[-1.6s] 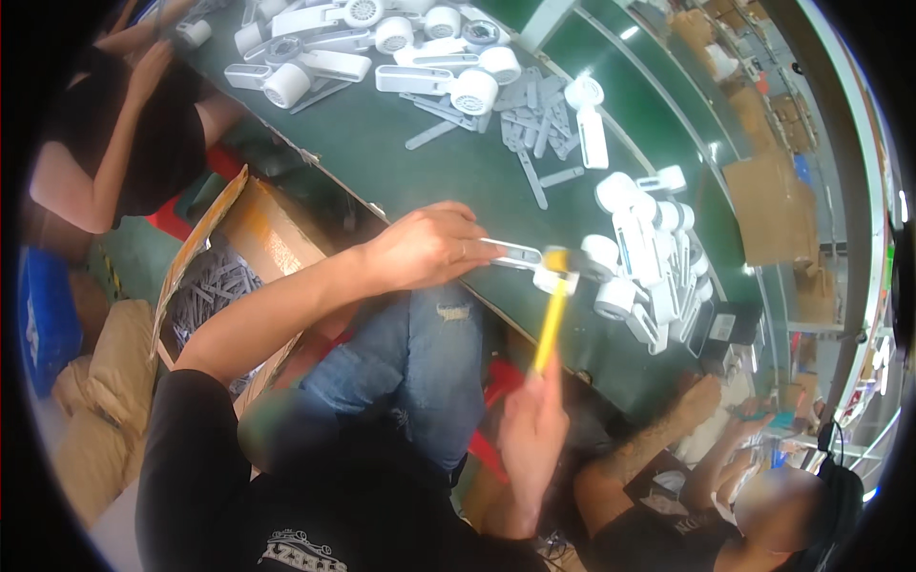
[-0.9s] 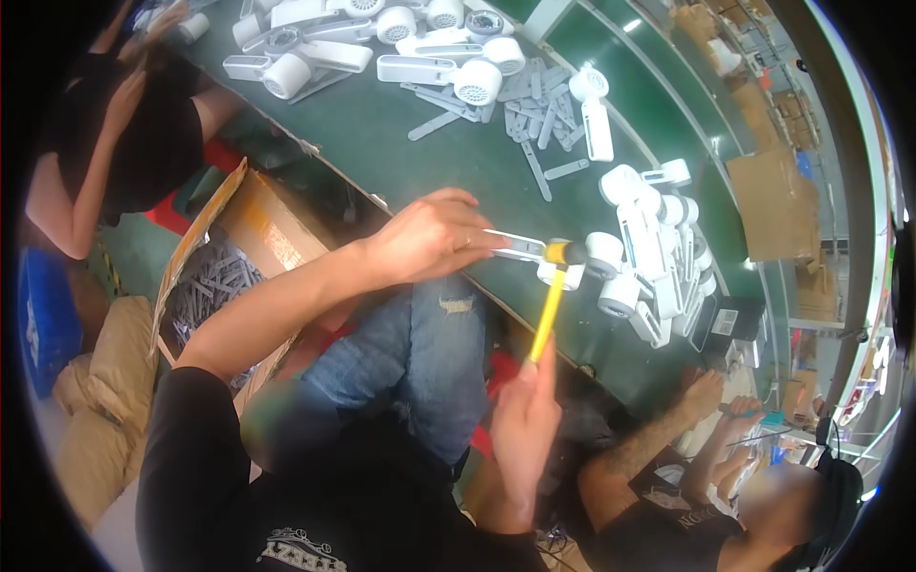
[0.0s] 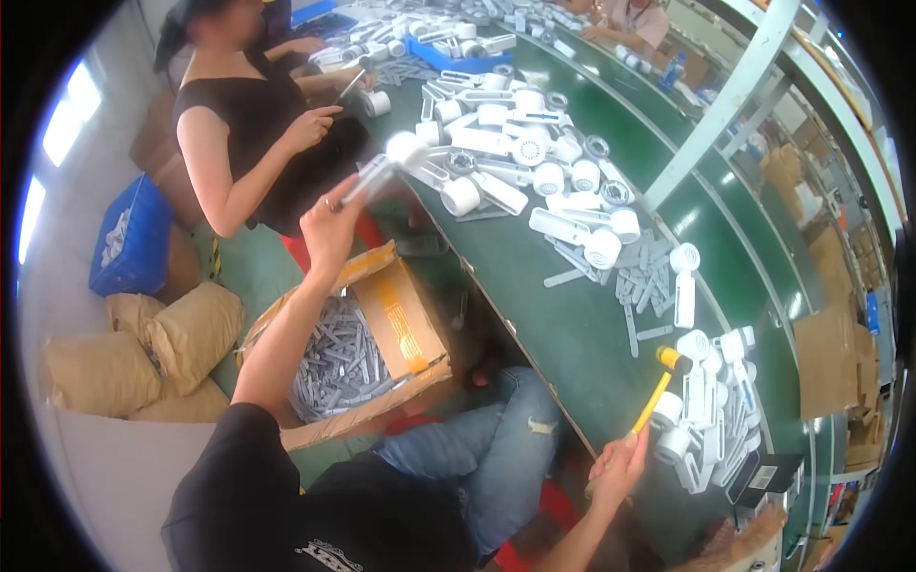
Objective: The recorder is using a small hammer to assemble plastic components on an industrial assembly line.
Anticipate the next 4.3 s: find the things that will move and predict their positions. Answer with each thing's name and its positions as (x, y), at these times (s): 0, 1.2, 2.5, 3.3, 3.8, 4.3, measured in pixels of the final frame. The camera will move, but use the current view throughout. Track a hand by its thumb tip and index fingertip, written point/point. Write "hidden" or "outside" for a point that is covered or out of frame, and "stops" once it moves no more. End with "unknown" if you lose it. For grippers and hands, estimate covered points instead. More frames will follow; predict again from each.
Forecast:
yellow-handled mallet: (651, 405) (661, 448) (677, 417) (654, 382) (652, 395) (613, 455)
white handheld fan body: hidden (621, 336) (604, 372) (599, 380) (599, 392) (603, 386)
gray plastic cover strip: (654, 333) (654, 333) (626, 398) (610, 394) stops
left hand: (365, 196)/(355, 179) (622, 313)/(631, 305) (630, 403)/(629, 390) (595, 386)/(604, 375) (593, 392)/(612, 386) (600, 392)/(613, 390)
right hand: (631, 435)/(643, 413) (621, 449)/(623, 444) (627, 424)/(636, 415) (620, 410)/(619, 401) (618, 405)/(612, 400) (590, 498)/(610, 478)

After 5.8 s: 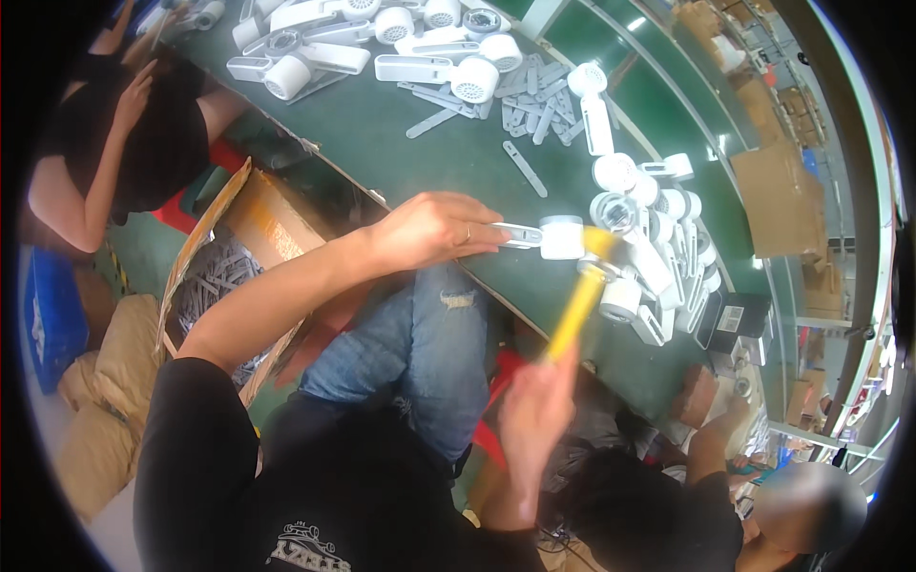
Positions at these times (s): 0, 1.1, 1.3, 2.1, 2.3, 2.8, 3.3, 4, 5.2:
yellow-handled mallet: (577, 310) (586, 298) (565, 292) (576, 311) (566, 311) (569, 302) (573, 314) (554, 292) (535, 274)
white handheld fan body: (537, 237) (532, 233) (532, 241) (537, 238) (536, 236) (535, 229) (520, 230) (523, 217) (524, 221)
gray plastic cover strip: (515, 233) (503, 228) (507, 234) (513, 233) (512, 231) (507, 225) (502, 220) stops
left hand: (488, 252)/(503, 235) (480, 244)/(501, 217) (481, 245)/(501, 230) (482, 245)/(502, 228) (480, 245)/(498, 230) (483, 241)/(498, 218) (461, 237)/(492, 223) (458, 234)/(484, 220) (473, 232)/(492, 215)
right hand: (541, 367)/(569, 333) (545, 358)/(567, 325) (537, 359)/(561, 322) (526, 362)/(559, 325) (524, 367)/(554, 331) (532, 358)/(561, 323) (541, 369)/(560, 332) (530, 353)/(547, 318) (512, 329)/(538, 294)

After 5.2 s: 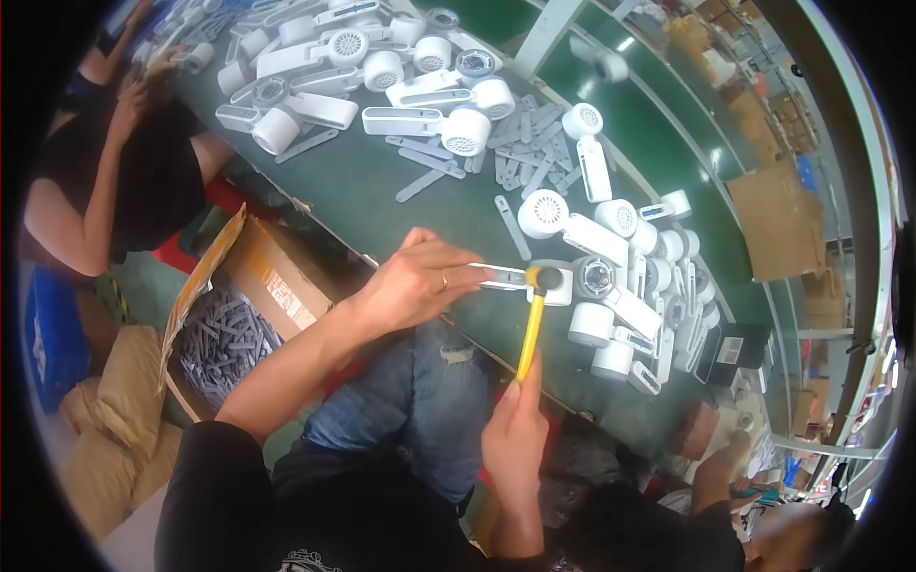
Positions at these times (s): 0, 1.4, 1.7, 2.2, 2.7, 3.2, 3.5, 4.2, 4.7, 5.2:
yellow-handled mallet: (532, 332) (618, 340) (619, 343) (605, 334) (567, 298) (572, 273) (555, 272) (570, 320) (546, 377) (587, 384)
white handheld fan body: (572, 229) (572, 229) (533, 207) (467, 262) (493, 299) (485, 288) (488, 296) (497, 306) (500, 306) (513, 292)
gray plastic cover strip: (512, 227) (512, 227) (512, 227) (502, 224) (509, 312) (497, 292) (505, 304) (513, 317) (516, 315) (509, 299)
left hand: (470, 291)/(488, 276) (502, 225)/(536, 178) (501, 202)/(511, 170) (480, 217)/(497, 201) (492, 301)/(505, 291) (479, 294)/(497, 252) (481, 301)/(488, 287) (487, 309)/(502, 303) (490, 310)/(505, 301) (497, 304)/(516, 309)
right hand: (510, 388)/(536, 351) (574, 355)/(602, 330) (569, 355)/(592, 330) (557, 353)/(573, 327) (525, 326)/(532, 315) (528, 308)/(527, 305) (527, 313)/(529, 306) (559, 364)/(571, 330) (527, 431)/(551, 392) (560, 428)/(579, 393)

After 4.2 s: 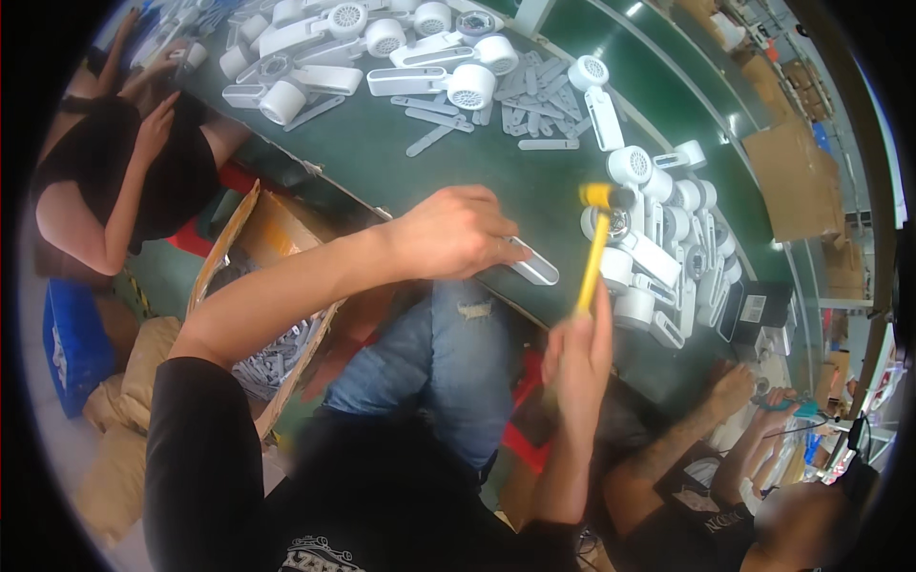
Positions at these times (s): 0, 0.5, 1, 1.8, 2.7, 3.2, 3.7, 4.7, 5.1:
yellow-handled mallet: (591, 267) (569, 328) (611, 335) (579, 288) (608, 244) (598, 244) (612, 255) (621, 267) (634, 290)
white handheld fan body: (515, 253) (518, 253) (531, 238) (539, 224) (307, 133) (395, 2) (402, 20) stops
gray plastic cover strip: (532, 263) (535, 261) (528, 245) (515, 220) (295, 154) hidden hidden hidden hidden
gray plastic cover strip: (548, 144) (548, 144) (548, 144) (548, 144) (548, 144) (548, 144) (548, 144) (558, 134) (544, 236)
left hand: (506, 257)/(520, 251) (509, 258)/(524, 248) (516, 252)/(535, 257) (476, 232)/(498, 218) (288, 185)/(277, 157) (373, 39)/(375, 36) (485, 186)/(502, 156) (549, 145)/(551, 130) (551, 256)/(547, 230)
right hand: (581, 312)/(592, 279) (551, 385)/(574, 344) (585, 381)/(604, 345) (546, 349)/(580, 306) (589, 293)/(603, 258) (587, 292)/(599, 259) (594, 294)/(603, 261) (581, 292)/(600, 260) (587, 302)/(589, 282)

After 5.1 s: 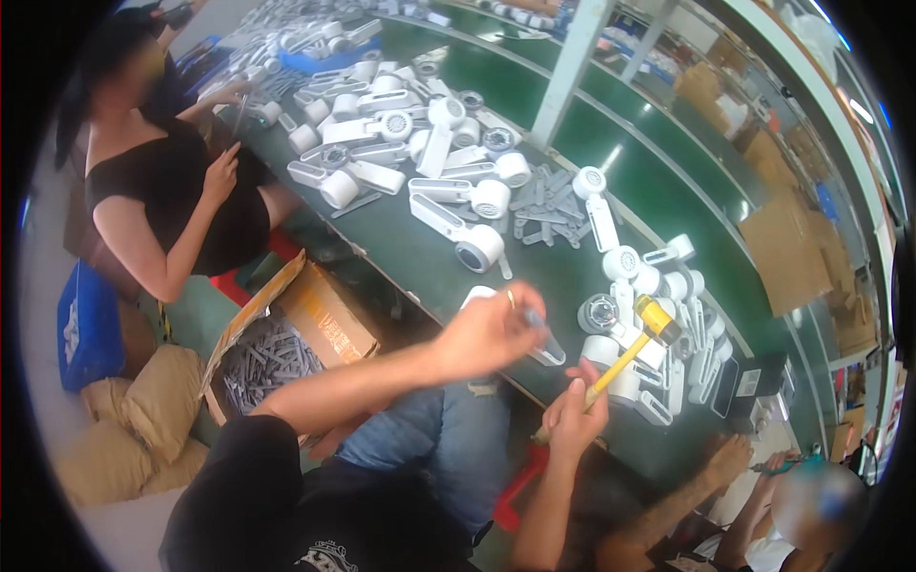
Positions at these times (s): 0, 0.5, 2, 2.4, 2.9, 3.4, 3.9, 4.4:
yellow-handled mallet: (617, 368) (603, 328) (586, 406) (577, 407) (596, 399) (590, 363) (592, 338) (581, 343)
white handheld fan body: (515, 326) (508, 327) (523, 333) (524, 333) (522, 348) (503, 332) (423, 237) hidden
gray plastic cover strip: (535, 320) (532, 340) (541, 343) (542, 345) (537, 365) (492, 358) (405, 251) hidden
left hand: (540, 336)/(537, 315) (508, 341)/(528, 305) (519, 342)/(534, 334) (518, 344)/(535, 333) (514, 340)/(535, 343) (487, 381)/(497, 342) (382, 273)/(389, 251) (329, 81)/(321, 76)
right hand: (575, 380)/(578, 363) (569, 354)/(569, 354) (564, 450)/(582, 419) (550, 455)/(575, 422) (572, 444)/(585, 416) (575, 401)/(583, 373) (578, 371)/(586, 346) (564, 375)/(569, 351)

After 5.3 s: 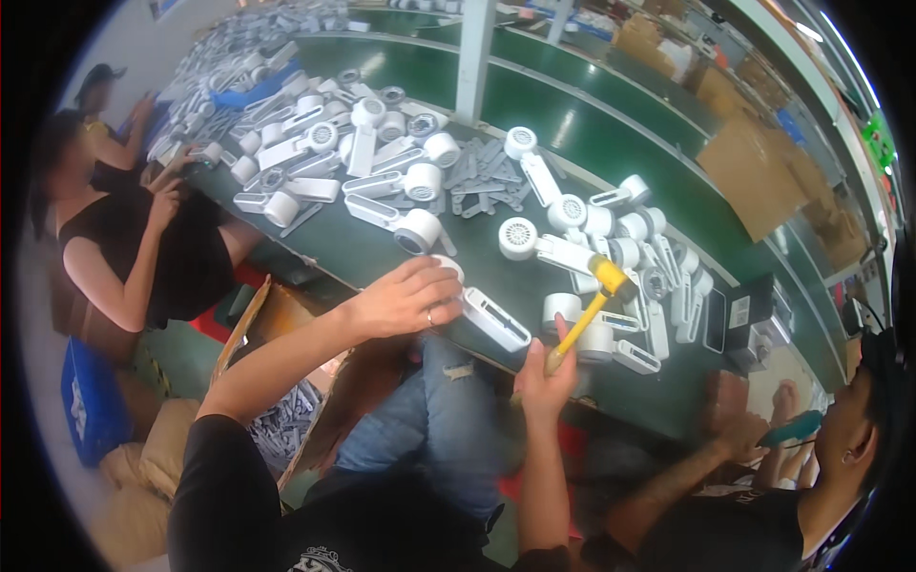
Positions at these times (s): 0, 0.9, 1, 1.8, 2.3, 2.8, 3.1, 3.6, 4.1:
yellow-handled mallet: (578, 326) (555, 300) (554, 299) (557, 307) (558, 306) (568, 310) (571, 294) (531, 278) (545, 283)
gray plastic cover strip: hidden (462, 202) (455, 200) (306, 85) hidden hidden hidden hidden hidden
gray plastic cover strip: hidden hidden hidden hidden (520, 191) (498, 314) (495, 313) (493, 315) (500, 311)
left hand: (437, 309)/(459, 303) (445, 200)/(442, 199) (439, 198)/(438, 199) (299, 98)/(292, 98) (521, 208)/(505, 198) (468, 304)/(476, 294) (467, 322)/(478, 276) (471, 321)/(471, 303) (475, 319)/(488, 305)
right hand: (529, 346)/(548, 319) (511, 340)/(530, 306) (512, 340)/(531, 307) (517, 343)/(529, 314) (517, 342)/(530, 316) (522, 341)/(530, 319) (528, 328)/(527, 324) (511, 317)/(513, 304) (515, 317)/(517, 318)

